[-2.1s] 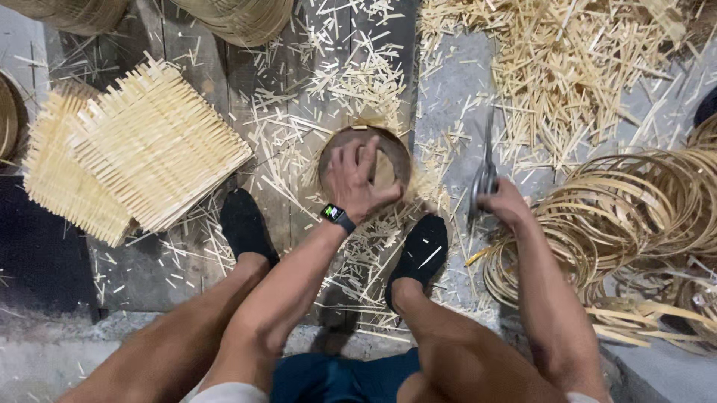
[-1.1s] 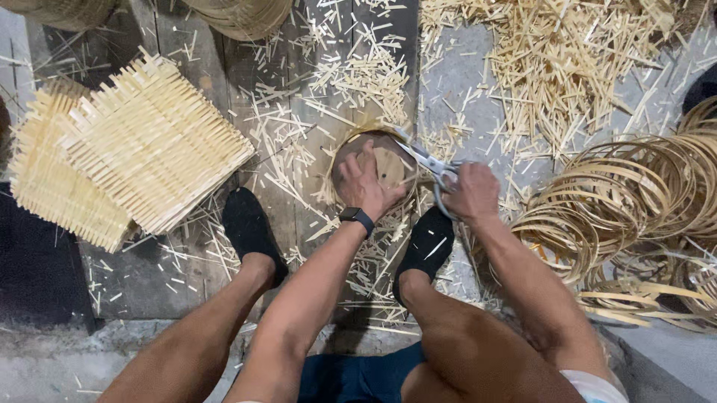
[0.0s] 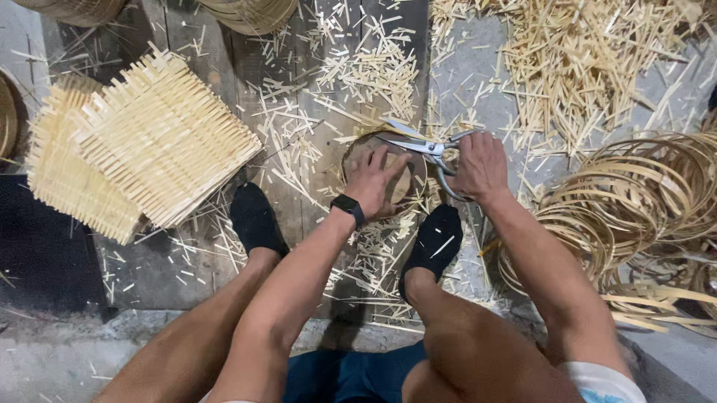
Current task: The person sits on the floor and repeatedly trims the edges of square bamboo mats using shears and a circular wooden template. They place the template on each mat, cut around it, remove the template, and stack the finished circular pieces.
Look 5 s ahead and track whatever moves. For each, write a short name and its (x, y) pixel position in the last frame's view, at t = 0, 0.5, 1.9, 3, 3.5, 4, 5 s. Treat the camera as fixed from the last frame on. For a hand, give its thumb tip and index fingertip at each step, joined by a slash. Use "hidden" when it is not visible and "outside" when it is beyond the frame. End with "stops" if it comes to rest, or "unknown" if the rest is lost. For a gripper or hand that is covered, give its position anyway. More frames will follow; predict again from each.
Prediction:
large metal shears: (435, 149) (438, 152) (435, 154) (512, 135) stops
round wooden template: (384, 172) (379, 173) (370, 177) (390, 183) (382, 177) (380, 168) (406, 186)
round woven bamboo tray: (384, 171) (379, 173) (370, 177) (390, 183) (382, 178) (381, 169) (374, 168)
left hand: (390, 212)/(409, 155) (395, 206)/(393, 149) (395, 199)/(373, 143) (391, 141)/(386, 137) (348, 169)/(343, 167) (359, 196)/(363, 196) (346, 148)/(351, 146)
right hand: (455, 166)/(474, 155) (456, 162)/(470, 152) (449, 169)/(468, 150) (424, 167)/(426, 170) (421, 177)/(421, 180) (412, 194)/(411, 198) (429, 193)/(420, 171)

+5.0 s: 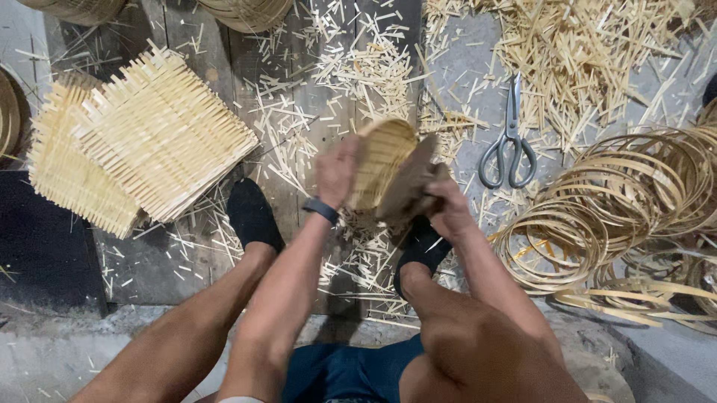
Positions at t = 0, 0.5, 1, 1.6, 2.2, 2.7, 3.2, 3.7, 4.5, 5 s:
round wooden template: (409, 181) (486, 176) (483, 178) (482, 171) (393, 151) (390, 154) hidden hidden hidden hidden
round woven bamboo tray: (378, 163) (360, 144) (340, 2) outside outside stops
woven bamboo mat: (166, 132) (166, 132) (166, 132) (166, 132) (166, 132) (160, 123) (373, 159) (381, 154) (394, 155) (394, 155)
left hand: (350, 143)/(355, 142) (326, 179)/(322, 157) (288, 76)/(303, 61) outside (235, 131)/(199, 75) (203, 139)/(201, 123) (381, 212)/(394, 190) (339, 161)/(331, 157) (322, 130)/(305, 118) (357, 112)/(351, 89)
right hand: (431, 187)/(423, 167) (507, 190)/(496, 163) (505, 190)/(491, 170) (502, 181)/(493, 162) (416, 155)/(407, 149) (436, 179)/(427, 174) (432, 164)/(429, 158) (429, 165)/(431, 159) (670, 216)/(689, 206) outside

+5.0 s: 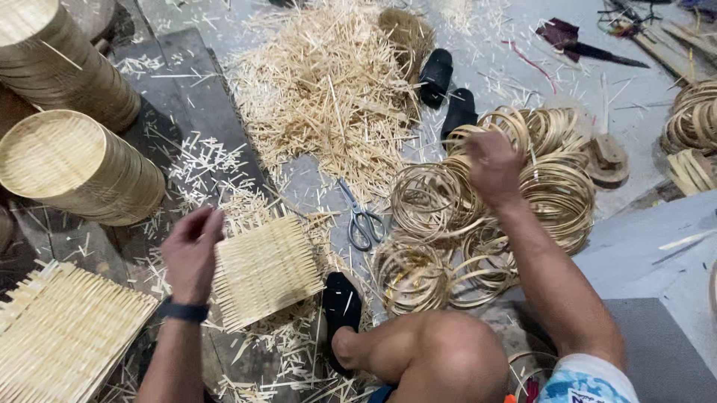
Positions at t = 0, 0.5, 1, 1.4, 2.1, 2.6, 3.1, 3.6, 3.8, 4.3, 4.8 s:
woven bamboo mat: (264, 270) (264, 270) (264, 270) (264, 270) (264, 270) (264, 270) (264, 270) (264, 270) (264, 270) (264, 270) (272, 226)
thin bamboo hoop: hidden (324, 296) (289, 262) (266, 240) (237, 221) (263, 226) (273, 237) (276, 237) (278, 240) (281, 244) (280, 233)
left hand: (221, 216)/(214, 208) (230, 208)/(254, 257) (205, 221)/(238, 236) (200, 213)/(215, 224) (163, 219)/(176, 246) (207, 230)/(213, 234) (238, 254)/(231, 251) (241, 255)/(233, 252) (242, 257)/(236, 253) (245, 260)/(240, 258) (260, 210)/(259, 209)
right hand: (465, 148)/(463, 150) (261, 252)/(264, 241) (262, 227)/(264, 205) (299, 180)/(300, 201) (299, 196)/(296, 219) (302, 206)/(302, 203) (305, 220)/(307, 215) (307, 219)/(310, 213) (307, 222)/(310, 216) (305, 225)/(306, 216) (276, 286)/(257, 252)

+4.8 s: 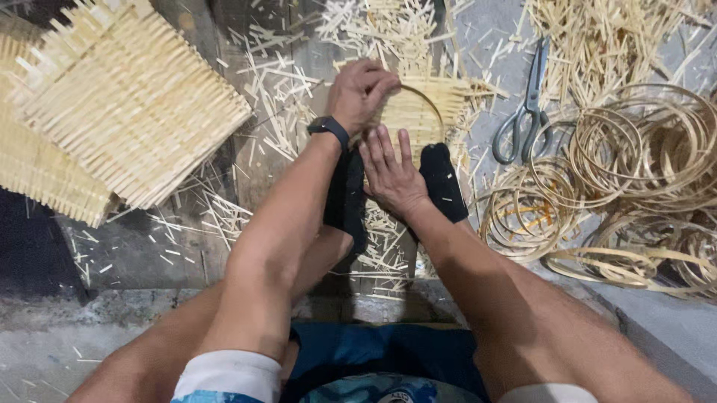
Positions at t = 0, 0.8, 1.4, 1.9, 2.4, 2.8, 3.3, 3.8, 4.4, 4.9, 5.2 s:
large metal shears: (530, 106) (530, 106) (530, 106) (520, 118) (470, 165) (458, 146) (453, 135) (446, 131) (451, 132) (448, 129) (464, 142)
woven bamboo mat: (403, 123) (397, 139) (381, 157) (377, 156) (383, 156) (386, 154) (384, 158) (381, 152) (376, 151) (374, 156) (375, 157)
thin bamboo hoop: (401, 125) (396, 143) hidden hidden hidden hidden hidden hidden hidden hidden hidden
left hand: (392, 78)/(390, 74) (403, 107)/(393, 87) (353, 208)/(370, 183) (399, 168)/(374, 122) (406, 178)/(373, 123) (402, 175)/(373, 119) (391, 191)/(392, 123) (398, 175)/(379, 115) (397, 178)/(376, 120) (384, 186)/(395, 126) (406, 176)/(359, 122)
right hand: (364, 185)/(362, 137) (463, 69)/(448, 64) (486, 163)/(485, 161) (495, 153)/(521, 144) (467, 175)/(484, 161) (463, 160)/(483, 146) (458, 151)/(482, 135) (458, 152)/(480, 135) (458, 146)/(477, 131) (457, 147)/(483, 131) (458, 156)/(491, 133)

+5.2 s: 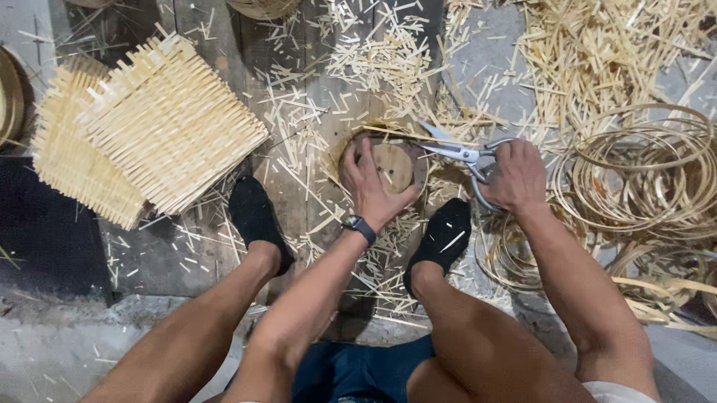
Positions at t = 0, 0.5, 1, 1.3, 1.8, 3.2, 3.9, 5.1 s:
large metal shears: (468, 156) (458, 152) (449, 144) (460, 148) (455, 146) (517, 120) stops
round wooden template: (384, 171) (391, 167) (399, 173) (393, 170) (398, 177) (402, 180) (398, 175) (412, 161)
woven bamboo mat: (383, 168) (391, 165) (399, 170) (392, 168) (398, 177) (400, 181) (396, 173) (407, 154)
thin bamboo hoop: hidden hidden hidden hidden hidden (400, 181) (396, 173) (407, 154)
left hand: (413, 188)/(369, 136) (418, 190)/(396, 137) (405, 210)/(422, 151) (423, 195)/(403, 141) (406, 216)/(422, 156) (407, 142)/(394, 130) (362, 166)/(354, 162) (377, 165)/(383, 154)
right hand: (466, 170)/(499, 149) (466, 167)/(488, 156) (465, 163)/(485, 145) (471, 162)/(493, 149) (465, 164)/(489, 144) (434, 157)/(442, 159) (436, 180)/(439, 181) (417, 174)/(423, 163)

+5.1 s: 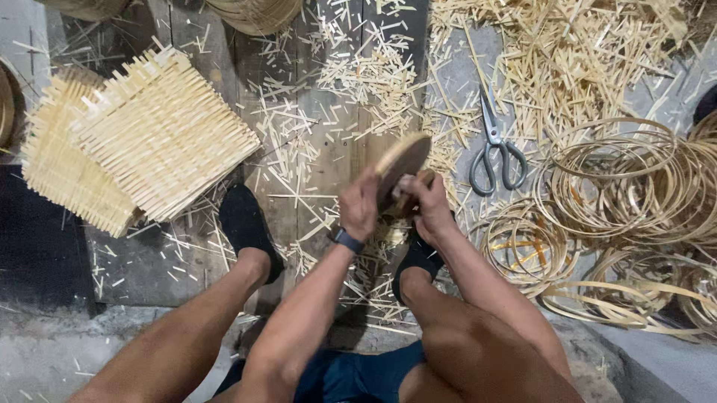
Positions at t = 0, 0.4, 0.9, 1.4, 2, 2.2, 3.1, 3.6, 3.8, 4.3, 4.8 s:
round wooden template: (401, 171) (487, 164) (491, 174) (491, 174) (491, 173) (493, 172) (383, 164) (375, 158) (375, 158) hidden hidden
woven bamboo mat: (397, 166) (363, 156) (383, 126) outside outside outside outside hidden hidden hidden hidden
thin bamboo hoop: (397, 166) (363, 156) (383, 126) outside outside outside outside hidden hidden hidden hidden
square woven bamboo mat: (166, 133) (166, 133) (166, 133) (166, 133) (166, 133) (166, 133) (166, 133) (167, 123) (174, 119) (371, 161) (370, 159)
left hand: (368, 176)/(373, 166) (324, 125)/(321, 134) (388, 175)/(392, 159) outside outside outside (344, 151)/(342, 140) (220, 174)/(185, 130) (219, 169)/(197, 137) (360, 202)/(377, 184) (331, 166)/(322, 160)
right hand: (405, 182)/(412, 174) (476, 167)/(515, 152) (463, 181)/(515, 152) (464, 182)/(515, 152) (465, 184)/(516, 151) (465, 184)/(517, 150) (428, 159)/(414, 173) (437, 169)/(425, 178) (441, 171)/(429, 179) (436, 163)/(425, 161) (412, 167)/(420, 163)

